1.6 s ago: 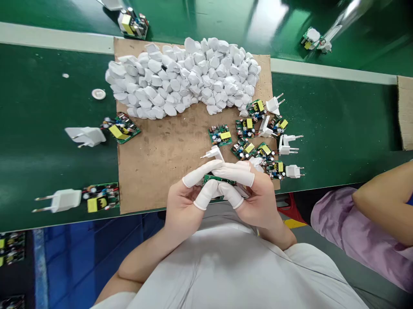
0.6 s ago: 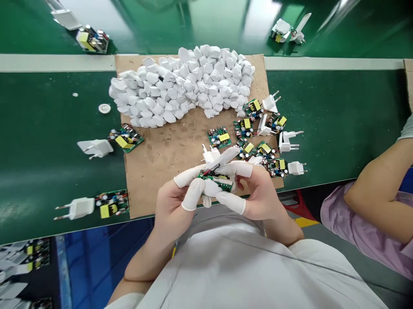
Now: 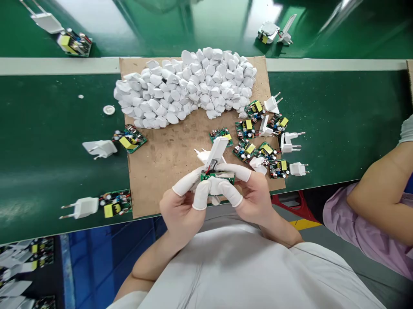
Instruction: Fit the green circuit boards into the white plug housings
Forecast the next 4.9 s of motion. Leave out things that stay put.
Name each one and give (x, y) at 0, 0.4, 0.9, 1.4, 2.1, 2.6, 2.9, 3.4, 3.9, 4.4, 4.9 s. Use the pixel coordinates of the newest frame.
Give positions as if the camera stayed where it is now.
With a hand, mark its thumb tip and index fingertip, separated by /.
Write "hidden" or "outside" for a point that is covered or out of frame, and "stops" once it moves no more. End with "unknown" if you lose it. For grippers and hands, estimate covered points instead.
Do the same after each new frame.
left hand: (208, 179)/(206, 170) (207, 181)/(199, 171) (208, 173)/(208, 167) (227, 181)/(222, 174) (235, 197)/(233, 179) (218, 184)/(230, 164) (214, 181)/(227, 162) (220, 183)/(229, 167) (213, 183)/(226, 168) (227, 188)/(224, 171) (222, 191)/(228, 169)
right hand: (214, 184)/(208, 169) (211, 184)/(207, 171) (217, 188)/(205, 169) (229, 178)/(214, 168) (223, 189)/(214, 167) (221, 194)/(210, 166) (223, 194)/(212, 163) (219, 183)/(213, 171) (210, 180)/(215, 180) (223, 177)/(210, 175) (216, 184)/(213, 177)

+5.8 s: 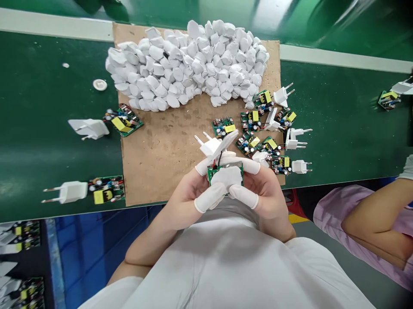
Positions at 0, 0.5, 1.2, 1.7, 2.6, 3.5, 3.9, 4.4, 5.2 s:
green circuit board with white plug: (225, 174) (221, 175) (223, 175) (224, 175) (220, 172) (222, 174) (219, 173) (208, 165) (169, 158)
left hand: (229, 183)/(236, 156) (229, 197)/(232, 158) (220, 178)/(232, 154) (221, 176)/(232, 149) (227, 173)/(229, 161) (210, 176)/(224, 152) (210, 172)/(222, 152) (201, 170)/(197, 148) (151, 150)/(147, 139)
right hand: (226, 189)/(217, 160) (223, 191)/(213, 165) (225, 184)/(214, 163) (219, 174)/(218, 167) (222, 172)/(207, 165) (213, 183)/(213, 169) (211, 177)/(206, 171) (212, 188)/(196, 144) (218, 87)/(207, 78)

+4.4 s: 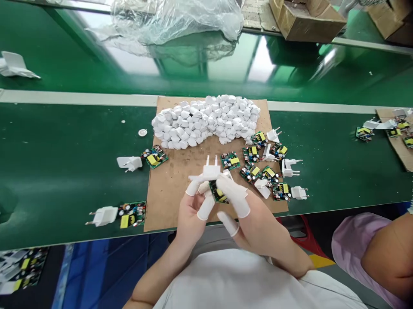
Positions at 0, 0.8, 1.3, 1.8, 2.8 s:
green circuit board with white plug: (219, 191) (186, 185) (192, 188) (194, 187) (207, 183)
left hand: (213, 195)/(209, 177) (172, 179)/(173, 171) (180, 181)/(182, 173) (177, 180)/(182, 172) (197, 181)/(197, 170)
right hand: (222, 210)/(214, 176) (224, 131)/(216, 125) (207, 124)/(204, 124) unknown

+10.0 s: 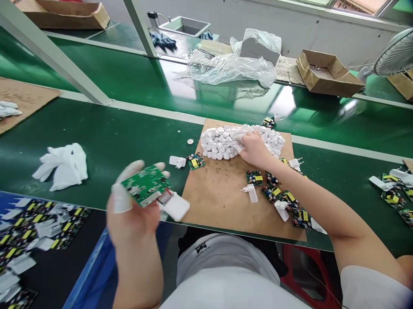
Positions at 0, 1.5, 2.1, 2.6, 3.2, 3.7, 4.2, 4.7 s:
green circuit board with white plug: (146, 185) (258, 195) (260, 196) (259, 194) (257, 198) stops
white putty piece: (237, 148) (253, 205) (255, 206) (251, 204) (251, 205) (252, 206) (252, 204) (253, 207)
left hand: (128, 172)/(146, 165) (250, 201)/(248, 185) (250, 206)/(253, 190) (252, 208)/(251, 182) (248, 203)/(251, 185) (251, 214)/(251, 186) (249, 206)/(251, 185) (253, 211)/(254, 187)
right hand: (239, 147)/(233, 146) (249, 210)/(248, 188) (249, 203)/(251, 197) (255, 208)/(249, 189) (247, 206)/(245, 193) (255, 201)/(248, 194) (245, 208)/(241, 192) (254, 206)/(245, 193)

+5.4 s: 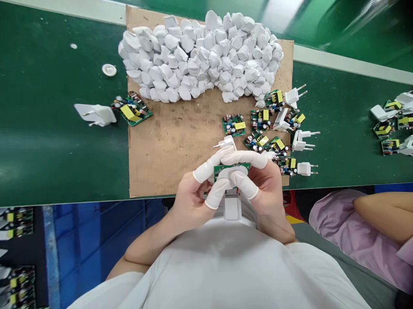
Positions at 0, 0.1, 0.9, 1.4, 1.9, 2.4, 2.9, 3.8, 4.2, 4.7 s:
green circuit board with white plug: (232, 173) (232, 173) (226, 174) (228, 174) (230, 175) (232, 180) (236, 182) (228, 167) (230, 168) (231, 170)
white putty piece: (232, 173) (232, 172) (227, 174) (228, 174) (230, 176) (231, 182) (234, 185) (228, 169) (231, 170) (231, 171)
left hand: (233, 181)/(231, 147) (229, 179)/(231, 147) (221, 174)/(234, 152) (227, 185)/(227, 142) (214, 181)/(222, 144) (228, 191)/(228, 149) unknown
right hand: (228, 171)/(218, 162) (228, 172)/(216, 162) (225, 182)/(211, 156) (231, 181)/(217, 159) (221, 185)/(217, 162) (229, 195)/(215, 167) (229, 180)/(224, 176) (235, 165)/(217, 154) (229, 180)/(217, 159) (235, 170)/(217, 158)

